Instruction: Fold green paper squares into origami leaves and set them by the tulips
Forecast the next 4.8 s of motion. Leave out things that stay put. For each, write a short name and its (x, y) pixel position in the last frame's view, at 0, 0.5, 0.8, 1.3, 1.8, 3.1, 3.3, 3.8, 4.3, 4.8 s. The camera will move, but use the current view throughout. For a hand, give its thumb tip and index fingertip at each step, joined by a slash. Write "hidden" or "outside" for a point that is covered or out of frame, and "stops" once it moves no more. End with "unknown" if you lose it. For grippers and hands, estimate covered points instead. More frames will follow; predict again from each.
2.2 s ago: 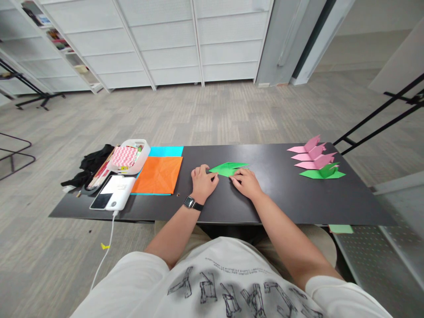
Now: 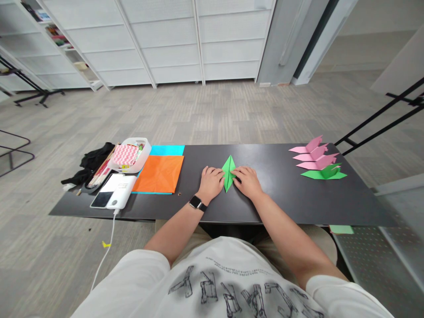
left hand: (224, 178)/(228, 175) (224, 183)/(227, 175) (225, 187)/(227, 174) (225, 188)/(227, 175) (228, 186)/(228, 179) (223, 171)/(224, 160) (224, 170)/(226, 164) (226, 173)/(228, 166) (226, 174)/(229, 168) (228, 174)/(232, 171)
right hand: (234, 179)/(230, 174) (234, 180)/(227, 174) (234, 180)/(227, 173) (230, 182)/(229, 175) (231, 181)/(229, 175) (232, 182)/(228, 177) (232, 182)/(227, 176) (234, 181)/(229, 177) (241, 165)/(237, 162) (238, 168)/(232, 164)

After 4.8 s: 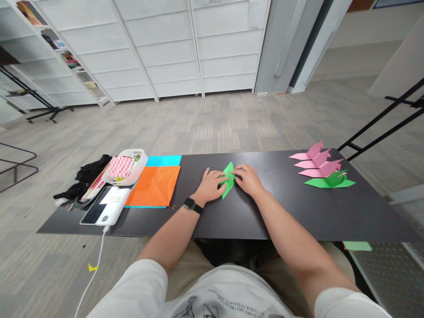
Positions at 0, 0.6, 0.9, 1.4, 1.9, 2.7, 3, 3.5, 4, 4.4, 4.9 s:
left hand: (225, 184)/(230, 181) (223, 184)/(225, 182) (223, 183)/(224, 183) (225, 182)/(223, 182) (225, 181)/(224, 181) (223, 182)/(227, 183) (221, 182)/(228, 184) (220, 182)/(227, 185) (222, 187)/(228, 185) (220, 186)/(224, 186) (219, 183)/(221, 184)
right hand: (236, 177)/(230, 174) (230, 182)/(230, 183) (229, 182)/(229, 184) (230, 181)/(230, 182) (229, 180)/(230, 182) (231, 180)/(230, 179) (231, 181)/(229, 179) (236, 182)/(234, 173) (232, 180)/(228, 177) stops

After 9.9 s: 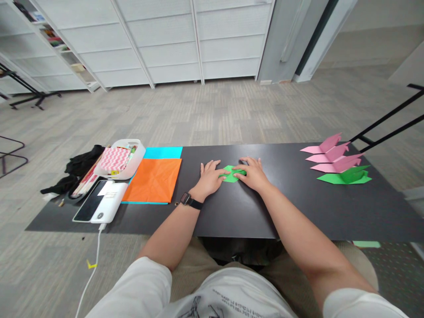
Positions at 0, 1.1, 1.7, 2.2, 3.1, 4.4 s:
left hand: (223, 178)/(229, 174) (227, 176)/(228, 174) (227, 177)/(228, 177) (226, 172)/(224, 161) (222, 175)/(228, 175) (230, 180)/(231, 179)
right hand: (236, 173)/(233, 170) (237, 171)/(236, 170) (237, 173)/(236, 173) (240, 170)/(237, 170) (239, 174)/(234, 175) (236, 180)/(236, 181)

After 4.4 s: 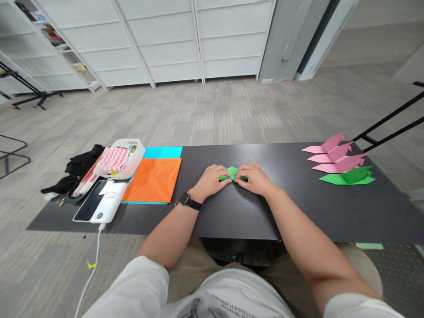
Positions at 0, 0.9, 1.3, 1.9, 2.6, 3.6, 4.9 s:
right hand: (236, 180)/(236, 181) (237, 178)/(238, 179) (236, 178)/(238, 178) (237, 177)/(236, 172) (236, 178)/(236, 166) (238, 176)/(236, 170) (238, 181)/(232, 178)

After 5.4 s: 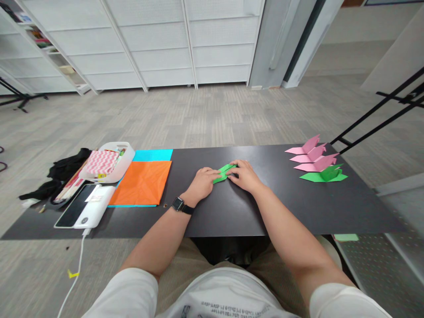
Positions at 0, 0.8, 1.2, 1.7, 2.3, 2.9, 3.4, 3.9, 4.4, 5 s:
left hand: (212, 180)/(224, 178) (220, 181)/(223, 180) (221, 180)/(223, 177) (221, 180)/(222, 178) (220, 180)/(221, 181) (219, 181)/(221, 182) (219, 180)/(221, 182) (219, 180)/(221, 180) (209, 181)/(212, 173) (219, 182)/(220, 179)

